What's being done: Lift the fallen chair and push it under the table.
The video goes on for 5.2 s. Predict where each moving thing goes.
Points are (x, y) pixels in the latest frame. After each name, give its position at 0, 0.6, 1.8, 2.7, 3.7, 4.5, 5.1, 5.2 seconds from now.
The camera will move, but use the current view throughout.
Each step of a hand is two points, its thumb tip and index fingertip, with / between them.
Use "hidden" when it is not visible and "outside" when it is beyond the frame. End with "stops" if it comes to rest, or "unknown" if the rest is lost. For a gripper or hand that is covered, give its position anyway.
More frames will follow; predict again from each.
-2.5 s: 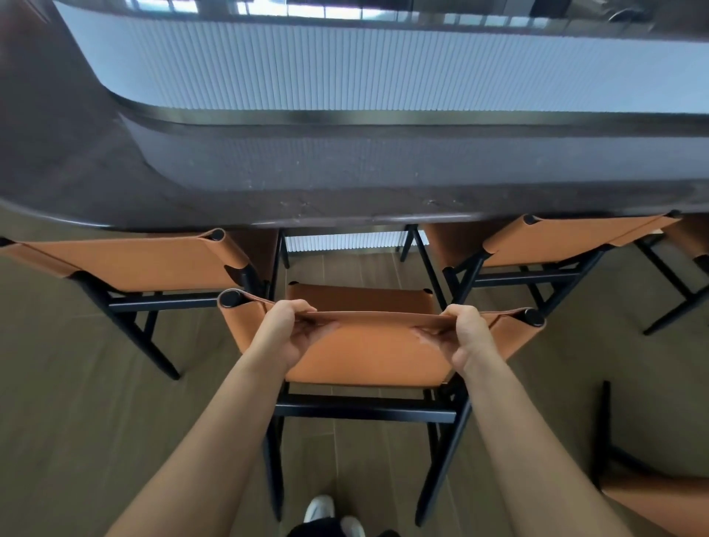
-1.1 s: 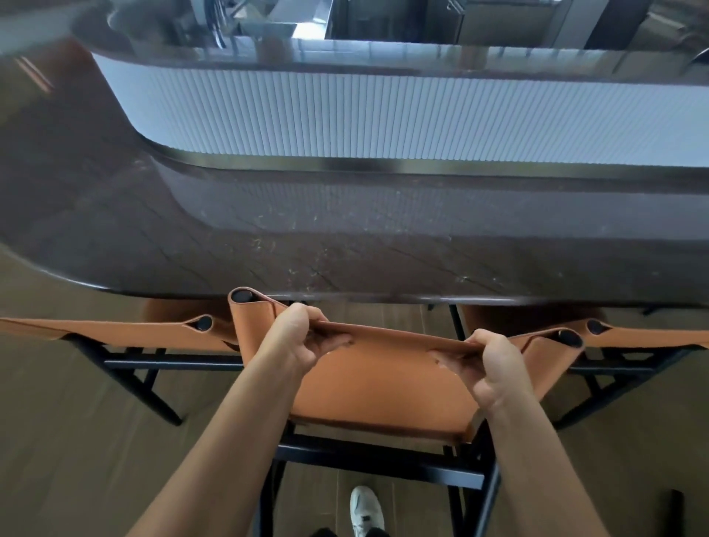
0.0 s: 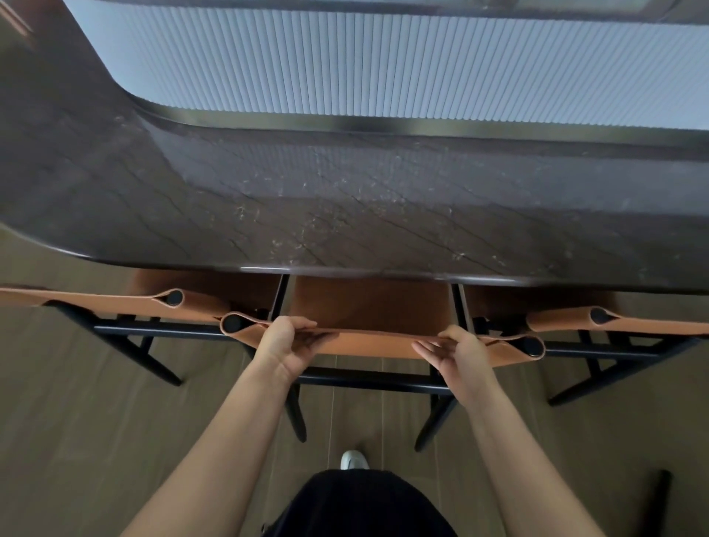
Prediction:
orange leather chair with black frame: (371, 343) (370, 353) (369, 358) (363, 336) (368, 326) (365, 322) (350, 319) (350, 319)
left hand: (317, 330)/(314, 315) (322, 342)/(330, 347) (313, 369)/(323, 363) (307, 337)/(309, 332) (316, 317)/(321, 316) (323, 325)/(339, 334) (435, 421)/(452, 412) (471, 453)/(490, 445)
right hand: (433, 337)/(436, 329) (434, 361)/(432, 357) (428, 377)/(426, 363) (412, 342)/(413, 336) (432, 321)/(428, 322) (446, 347)/(429, 344) (603, 518)/(574, 486) outside

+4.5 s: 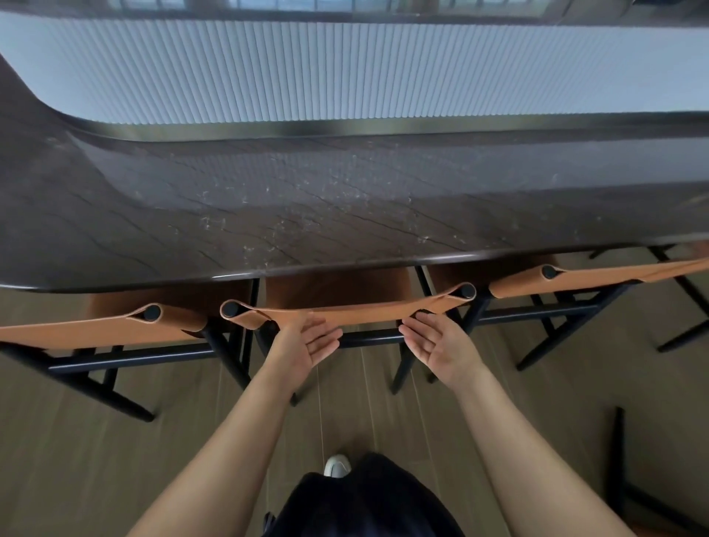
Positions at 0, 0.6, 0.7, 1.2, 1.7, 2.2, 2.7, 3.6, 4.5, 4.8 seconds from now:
orange leather chair with black frame: (346, 316) (383, 330) stops
left hand: (312, 316)/(328, 322) (433, 377)/(446, 368) (469, 396)/(483, 388) outside outside outside unknown
right hand: (429, 317)/(413, 318) (581, 429)/(554, 409) (626, 470)/(596, 446) outside outside unknown

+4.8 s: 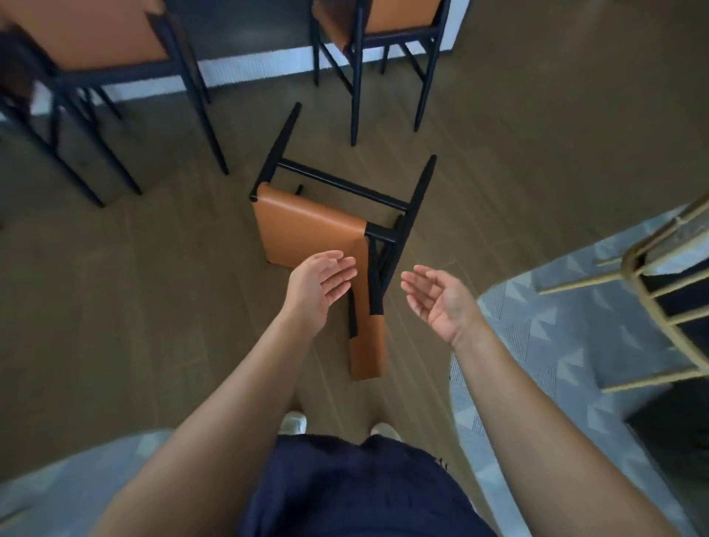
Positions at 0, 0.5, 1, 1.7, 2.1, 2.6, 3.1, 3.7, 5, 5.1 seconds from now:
orange leather chair with black frame: (338, 238) (338, 238) (338, 238) (338, 238) (349, 255) (349, 256) (346, 252) (345, 216) (332, 131) (339, 128)
left hand: (331, 267)/(344, 256) (337, 325)/(344, 310) (332, 359)/(336, 348) (349, 367)/(359, 365) (370, 367)/(372, 365) (368, 376)/(371, 371) (370, 373)/(371, 366) (352, 292)/(346, 275) (322, 50)/(329, 49) (330, 51)/(337, 48)
right hand: (424, 276)/(413, 269) (438, 291)/(424, 290) (404, 326)/(393, 326) (380, 354)/(384, 347) (371, 359)/(378, 354) (368, 359)/(372, 358) (368, 336)/(372, 335) (366, 236)/(371, 230) (394, 8)/(386, 36) (407, 9)/(397, 36)

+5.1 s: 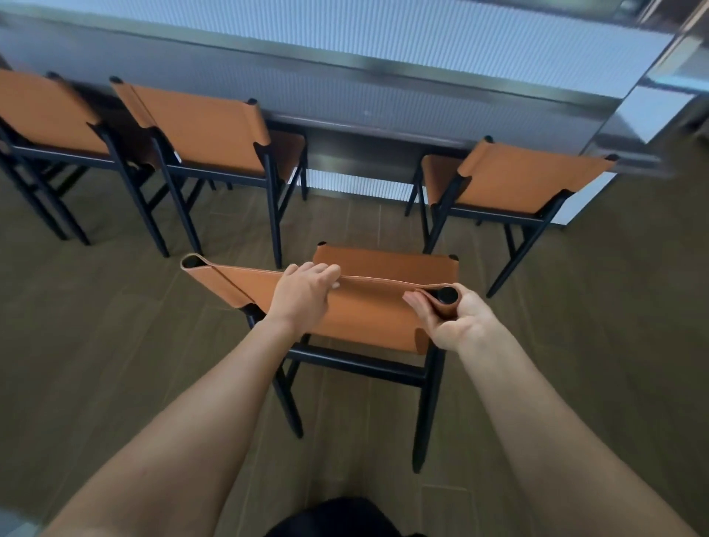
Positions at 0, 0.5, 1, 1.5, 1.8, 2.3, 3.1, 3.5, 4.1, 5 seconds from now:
orange leather chair with black frame: (360, 310) (399, 323) (418, 340) (414, 362) (410, 388) (406, 399) (403, 393) (408, 380) (427, 325) (438, 271)
left hand: (323, 283)/(330, 286) (381, 301)/(384, 306) (436, 339)/(445, 343) (413, 365)/(439, 368) (400, 402)/(432, 401) (420, 388)/(424, 380) (365, 374)/(360, 377) (366, 360)/(360, 360) (384, 285)/(386, 295) (407, 230)/(410, 236)
right hand: (431, 277)/(413, 295) (487, 319)/(466, 325) (530, 380)/(503, 380) (526, 406)/(500, 406) (521, 438)/(497, 437) (554, 451)/(493, 443) (455, 428)/(456, 418) (455, 414)/(453, 407) (480, 329)/(481, 324) (498, 264)/(498, 260)

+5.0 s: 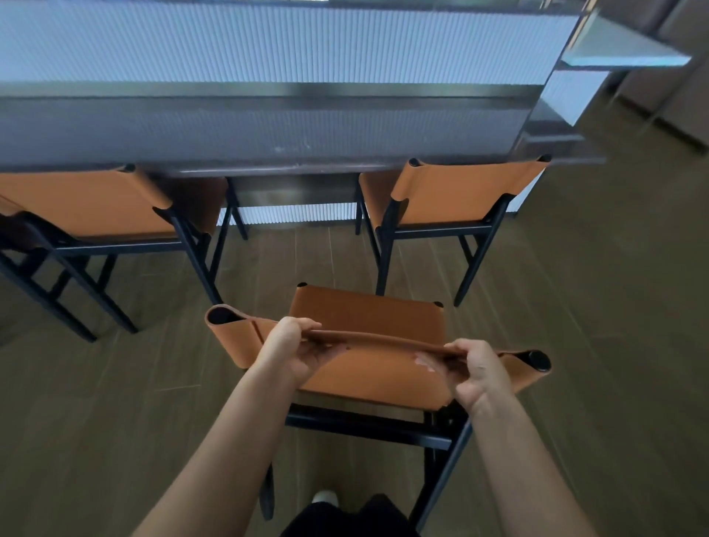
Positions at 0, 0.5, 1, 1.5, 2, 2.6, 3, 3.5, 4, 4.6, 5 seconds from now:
orange leather chair with black frame: (371, 365) (375, 349) (343, 318) (275, 275) (271, 207) (277, 161) (277, 153) (273, 164) (275, 163) (273, 169) (273, 169)
left hand: (322, 326)/(329, 329) (323, 315)/(329, 309) (277, 285)/(282, 281) (211, 238)/(215, 234) (215, 176)/(215, 169) (233, 144)/(234, 139) (237, 135)/(239, 129) (235, 135)/(240, 149) (233, 137)/(241, 147) (233, 149)/(238, 148) (232, 153)/(237, 148)
right hand: (439, 348)/(437, 342) (440, 330)/(443, 323) (400, 284)/(399, 278) (335, 233)/(337, 245) (321, 177)/(323, 186) (315, 139)/(316, 144) (315, 131)/(315, 133) (316, 136)/(315, 141) (318, 136)/(315, 137) (318, 145)/(317, 149) (318, 145)/(318, 151)

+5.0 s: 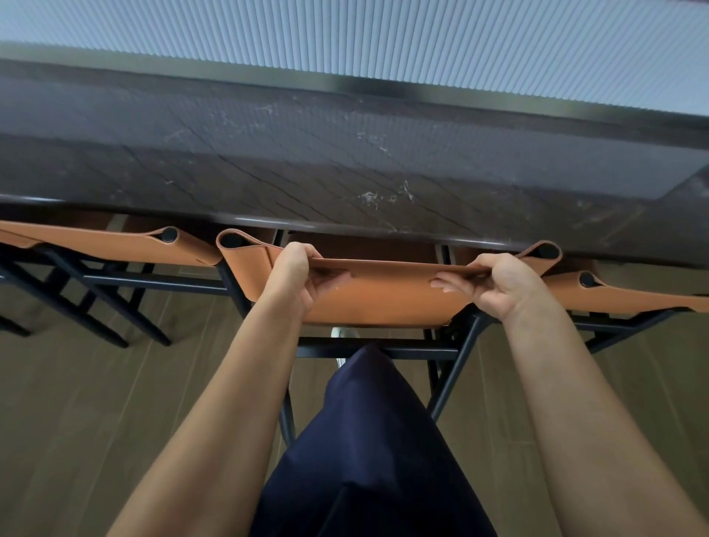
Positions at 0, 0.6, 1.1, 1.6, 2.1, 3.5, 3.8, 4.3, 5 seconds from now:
orange leather chair with black frame: (382, 297) (386, 273) (388, 265) (401, 268) (405, 272) (376, 273) (376, 268) (372, 258) (369, 262)
left hand: (323, 264)/(332, 260) (333, 243)/(340, 239) (339, 246)/(343, 238) (359, 261)/(359, 256) (359, 269)/(360, 264) (306, 277)/(302, 269) (311, 267)/(307, 259) (308, 255)/(304, 246) (308, 256)/(304, 249)
right hand: (461, 266)/(454, 264) (447, 255)/(446, 247) (444, 257)/(447, 247) (459, 269)/(461, 260) (460, 275)/(460, 270) (438, 275)/(442, 264) (439, 268)/(443, 258) (432, 259)/(434, 251) (430, 259)/(432, 253)

